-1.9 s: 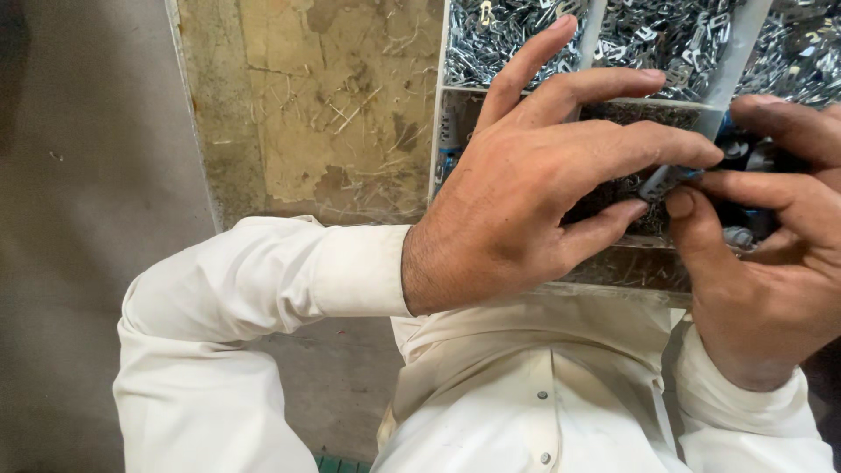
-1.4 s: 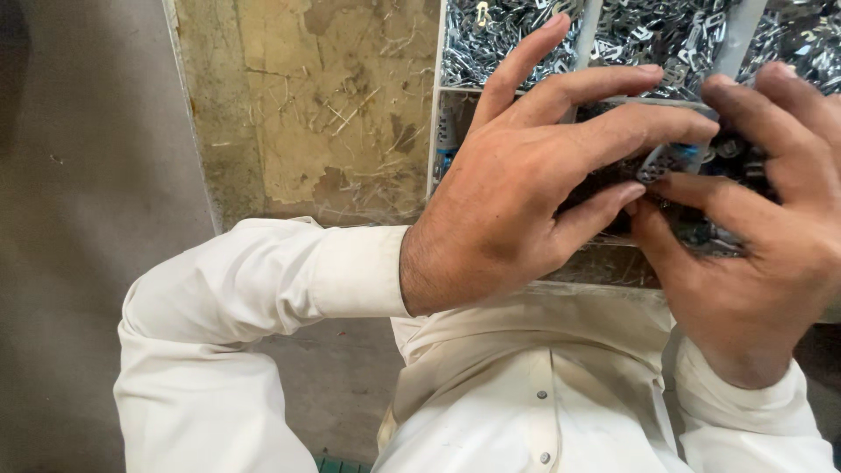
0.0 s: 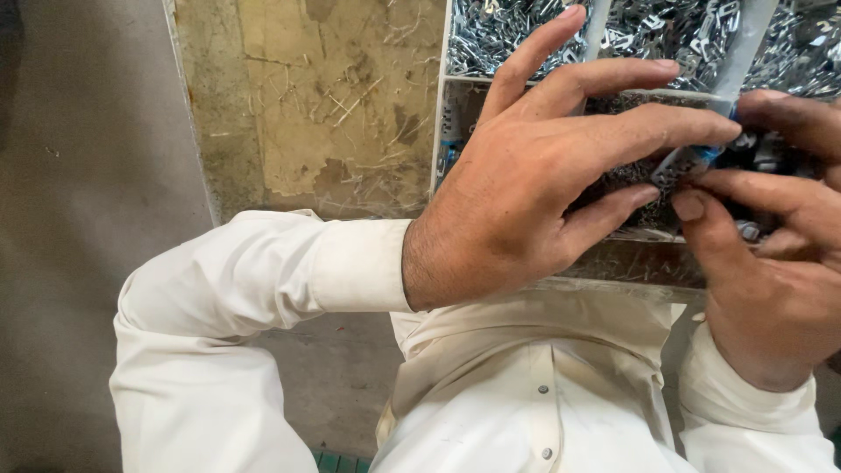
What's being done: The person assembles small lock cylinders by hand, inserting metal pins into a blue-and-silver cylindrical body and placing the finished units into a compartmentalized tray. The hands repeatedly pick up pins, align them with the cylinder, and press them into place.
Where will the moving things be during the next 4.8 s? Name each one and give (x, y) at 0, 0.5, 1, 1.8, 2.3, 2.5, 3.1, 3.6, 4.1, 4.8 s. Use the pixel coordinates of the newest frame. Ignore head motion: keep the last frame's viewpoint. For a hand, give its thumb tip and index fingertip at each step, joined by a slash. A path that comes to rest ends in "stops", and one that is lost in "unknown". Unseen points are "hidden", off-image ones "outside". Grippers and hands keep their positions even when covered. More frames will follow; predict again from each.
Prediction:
blue-and-silver lock cylinder: (683, 164) (688, 171) (676, 186) (680, 161) (677, 173) (678, 183) (682, 190) (684, 193) (681, 189) (690, 171)
left hand: (646, 197)/(720, 135) (647, 201)/(725, 142) (642, 204)/(724, 157) (651, 192)/(715, 130) (647, 205)/(721, 143) (648, 205)/(723, 150) (650, 231)/(716, 158) (653, 234)/(713, 159) (651, 224)/(706, 155) (655, 205)/(720, 137)
right hand: (669, 204)/(697, 187) (686, 198)/(710, 184) (688, 205)/(717, 202) (638, 208)/(673, 188) (685, 200)/(702, 188) (690, 203)/(707, 190) (706, 205)/(726, 199) (694, 205)/(721, 202) (698, 203)/(718, 197) (679, 205)/(705, 184)

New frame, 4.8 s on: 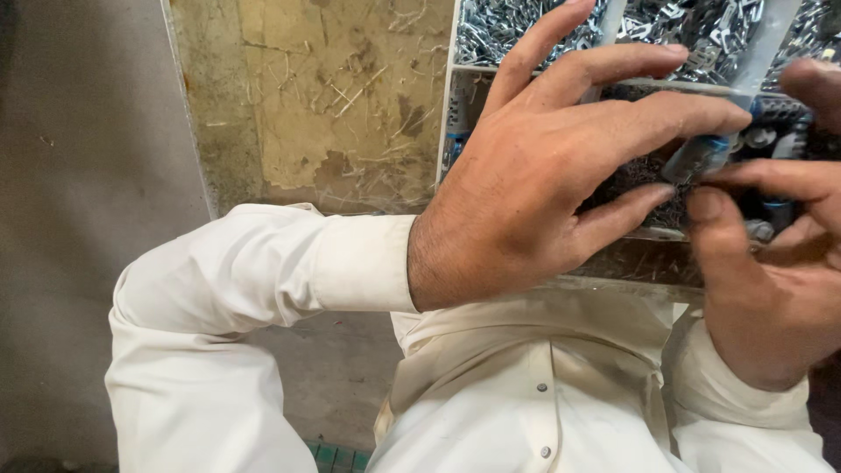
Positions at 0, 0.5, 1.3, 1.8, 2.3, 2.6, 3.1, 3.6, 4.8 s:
blue-and-silver lock cylinder: (696, 158) (687, 168) (666, 328) (598, 411) (589, 389) (584, 379) (574, 370) (474, 299) (546, 318)
black-headed keys on a ring: hidden hidden hidden hidden hidden outside (768, 238) (754, 242) (754, 242)
left hand: (660, 194)/(727, 121) (658, 208)/(720, 128) (639, 359)/(684, 314) (591, 436)/(605, 389) (581, 414)/(596, 368) (575, 406)/(591, 360) (567, 395)/(582, 347) (485, 329)/(473, 273) (543, 344)/(546, 289)
right hand: (683, 195)/(709, 174) (695, 193)/(724, 176) (806, 271)/(820, 234) outside outside outside (776, 252)/(800, 248) (522, 293)/(512, 272) (581, 325)/(591, 313)

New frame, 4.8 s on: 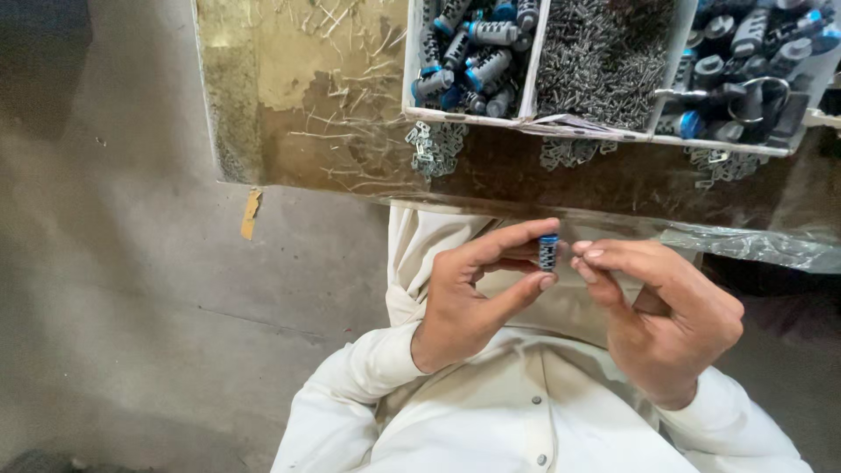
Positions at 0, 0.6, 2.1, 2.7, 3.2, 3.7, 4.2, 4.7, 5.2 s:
blue-and-silver lock cylinder: (548, 252) (568, 260) (562, 261) (554, 251) (564, 254) (568, 258) stops
left hand: (546, 282)/(548, 220) (561, 289)/(569, 230) (558, 290)/(564, 230) (552, 283)/(555, 227) (564, 283)/(564, 226) (562, 287)/(568, 229) (567, 289)/(574, 231) stops
right hand: (585, 261)/(595, 245) (609, 253)/(620, 233) (594, 266)/(600, 244) (612, 221)/(618, 188) (592, 264)/(602, 242) (582, 267)/(592, 252) (711, 226)/(722, 198) (679, 224)/(691, 190) (664, 231)/(682, 199)

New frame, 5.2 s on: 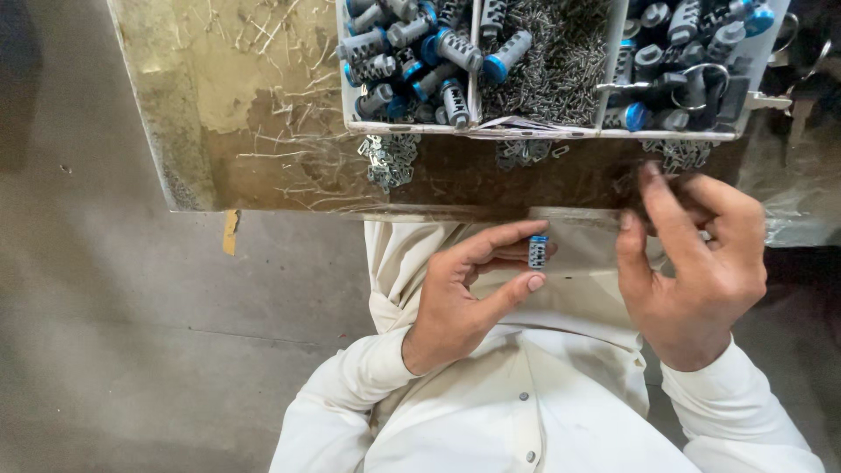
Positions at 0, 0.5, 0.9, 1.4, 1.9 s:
right hand: (630, 215)/(642, 181) (624, 221)/(634, 211) (653, 213)/(660, 190) (606, 234)/(620, 224) (561, 255)/(572, 241)

